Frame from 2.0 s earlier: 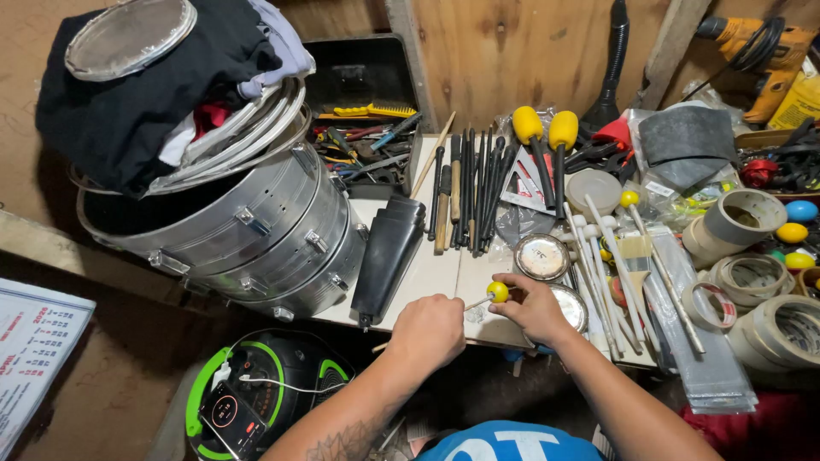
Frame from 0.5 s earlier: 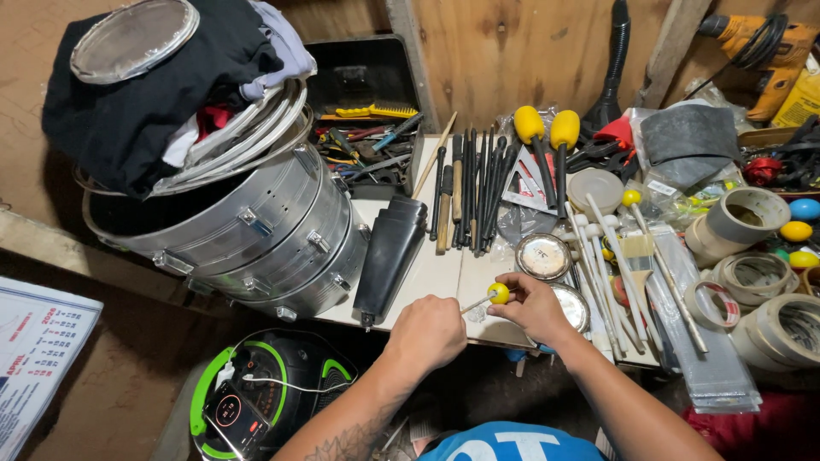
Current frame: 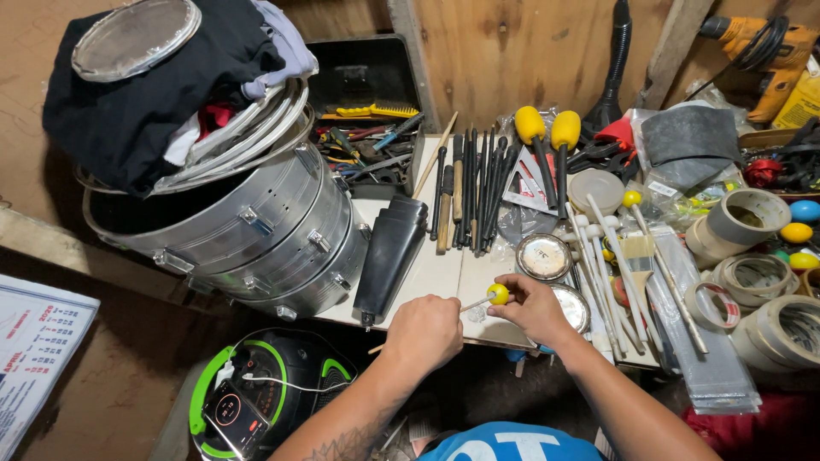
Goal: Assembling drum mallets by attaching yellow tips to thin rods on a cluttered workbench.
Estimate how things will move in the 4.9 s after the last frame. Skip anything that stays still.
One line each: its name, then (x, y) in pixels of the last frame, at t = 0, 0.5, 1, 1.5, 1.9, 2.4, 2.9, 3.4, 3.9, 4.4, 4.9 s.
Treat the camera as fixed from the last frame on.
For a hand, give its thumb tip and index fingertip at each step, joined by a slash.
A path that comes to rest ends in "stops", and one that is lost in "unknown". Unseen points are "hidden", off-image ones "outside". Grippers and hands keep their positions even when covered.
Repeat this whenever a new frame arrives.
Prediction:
thin wooden stick: (432, 323) (430, 313) (428, 307) (428, 302) (430, 297) (431, 291) (430, 292) (429, 292) (426, 287) (443, 312) (469, 309)
left hand: (460, 317)/(446, 321) (456, 313)/(445, 316) (451, 303)/(449, 305) (454, 299)/(452, 299) (454, 293)/(453, 294) (455, 292)/(454, 295) (452, 292)/(452, 295) (451, 296)/(450, 298) (448, 290)/(448, 291) (450, 309)/(454, 305) (487, 314)/(487, 289)

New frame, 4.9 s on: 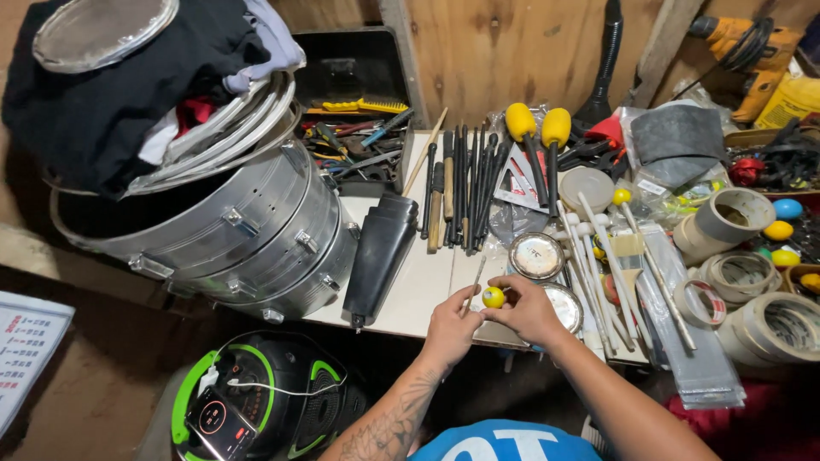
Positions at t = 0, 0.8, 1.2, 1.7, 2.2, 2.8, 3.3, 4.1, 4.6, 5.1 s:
left hand: (482, 316)/(481, 290) (481, 317)/(487, 291) (480, 316)/(487, 289) (478, 312)/(488, 290) (470, 310)/(485, 293) (468, 308)/(483, 295) (465, 310)/(482, 297) (460, 305)/(482, 295) stops

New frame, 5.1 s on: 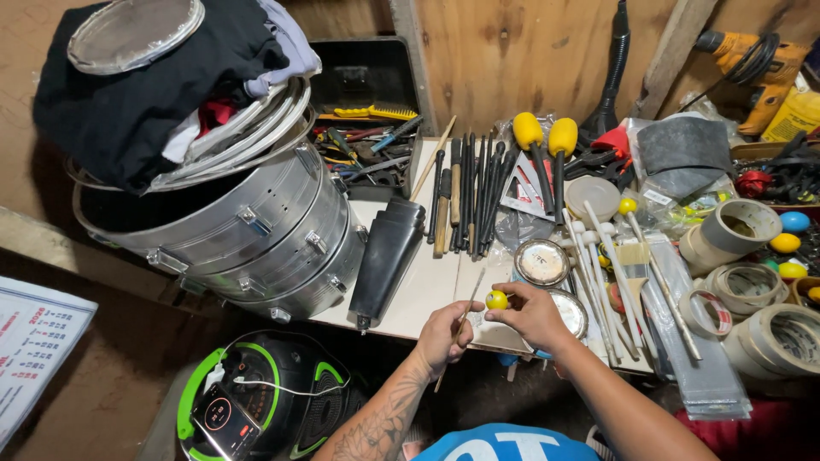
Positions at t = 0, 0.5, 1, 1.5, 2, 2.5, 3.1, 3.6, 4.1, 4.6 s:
small yellow ball mallet tip: (496, 301) (496, 300) (500, 297) (504, 297) (504, 293) (509, 288) (524, 300) (561, 324) (587, 352) (594, 335)
thin wooden stick: (460, 328) (463, 324) (433, 327) (440, 325) (448, 300) (452, 295) (461, 308) (466, 316) (540, 300) (543, 295)
left hand: (462, 305)/(484, 305) (466, 303)/(486, 300) (435, 320)/(445, 318) (440, 327)/(445, 314) (448, 295)/(448, 287) (450, 290)/(450, 283) (464, 308)/(467, 299) (468, 330)/(473, 316) (558, 304)/(570, 302) (561, 294)/(559, 291)
right hand: (485, 317)/(494, 287) (488, 314)/(497, 286) (494, 313)/(505, 282) (498, 312)/(505, 287) (500, 308)/(507, 275) (507, 303)/(515, 274) (519, 317)/(528, 287) (553, 338)/(565, 307) (589, 361)/(581, 341) (594, 331)/(585, 329)

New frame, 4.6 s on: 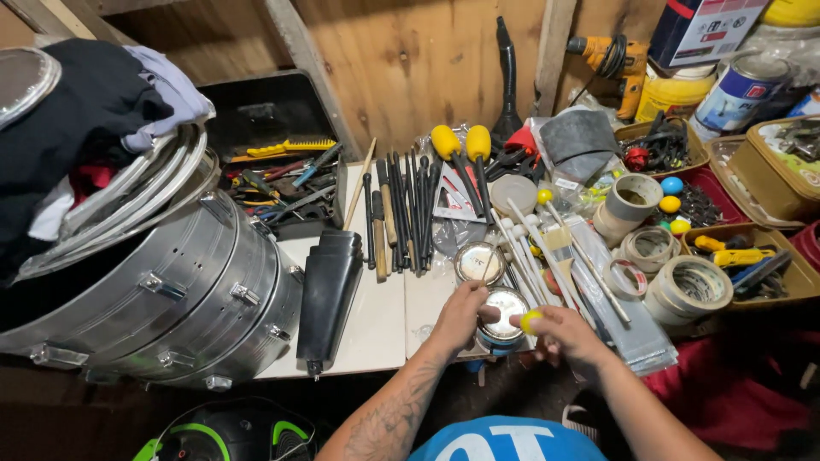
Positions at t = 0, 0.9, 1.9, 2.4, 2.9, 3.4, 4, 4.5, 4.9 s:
small yellow ball mallet tip: (532, 321) (536, 298) (527, 312) (537, 325) (536, 309) (535, 305) (534, 313) (537, 308) (530, 318)
left hand: (492, 290)/(492, 288) (494, 289)/(493, 286) (486, 269)/(483, 265) (489, 282)/(491, 282) (474, 272)/(479, 279) (480, 268)/(487, 274) (493, 289)/(492, 292) (494, 290)/(493, 288) (493, 296)/(484, 288)
right hand: (530, 318)/(524, 318) (536, 289)/(528, 301) (523, 308)/(532, 322) (532, 323)/(543, 333) (538, 305)/(533, 320) (537, 295)/(559, 318) (518, 319)/(546, 318) (539, 297)/(555, 319) (527, 313)/(526, 329)

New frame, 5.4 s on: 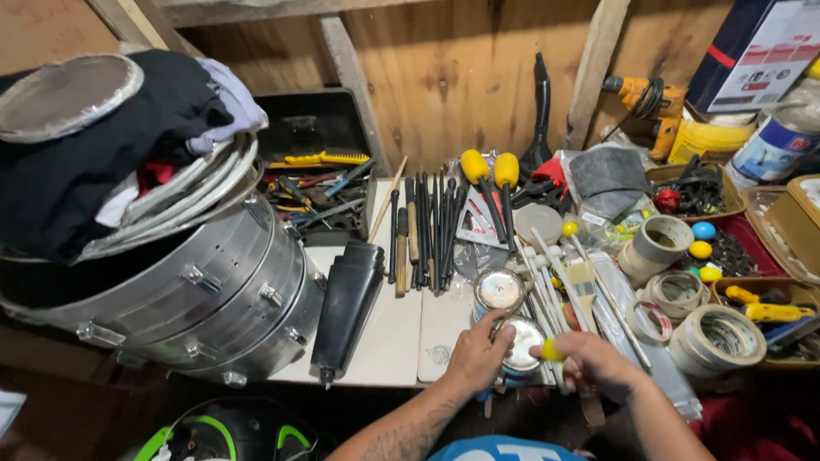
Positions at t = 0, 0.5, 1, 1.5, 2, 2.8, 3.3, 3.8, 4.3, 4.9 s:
small yellow ball mallet tip: (552, 350) (555, 352) (470, 331) (479, 326) stops
thin wooden stick: (495, 333) (486, 328) (387, 372) (391, 385) (407, 384) (400, 395) (404, 391) stops
left hand: (511, 325)/(508, 310) (499, 332)/(496, 317) (392, 374)/(396, 376) (397, 387)/(400, 389) (406, 387)/(414, 388) (406, 394)/(406, 390) (411, 392)/(410, 391) stops
right hand: (550, 345)/(541, 357) (559, 340)/(526, 352) (467, 345)/(471, 321) (475, 340)/(478, 317) (476, 341)/(478, 315) (475, 340)/(482, 317) (476, 338)/(483, 314) stops

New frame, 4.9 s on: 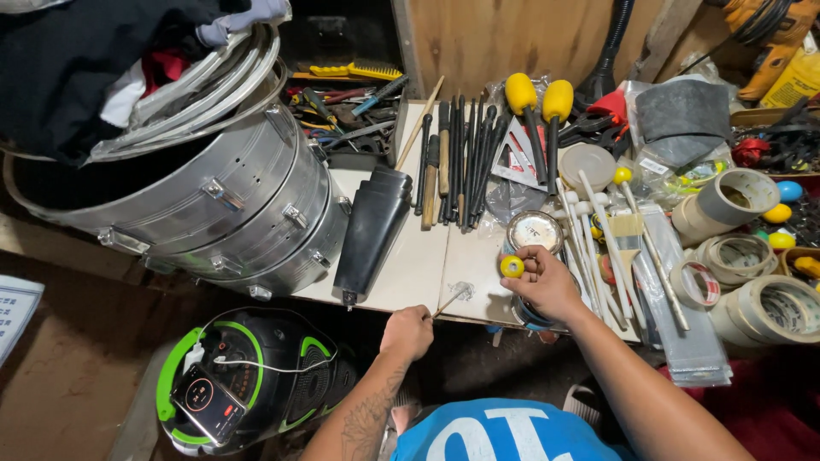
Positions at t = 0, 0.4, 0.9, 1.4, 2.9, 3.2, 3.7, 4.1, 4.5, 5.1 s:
thin wooden stick: (425, 321) (428, 320) (430, 328) (431, 331) (446, 308) (444, 303) (442, 297) (441, 292) stops
left hand: (429, 320)/(428, 320) (430, 317)/(428, 319) (429, 332)/(434, 337) (429, 334)/(435, 340) (441, 303)/(444, 311) (442, 300)/(442, 306) (448, 299)/(437, 306) (450, 299)/(437, 306) (448, 296)/(441, 300) (461, 290)/(453, 299)

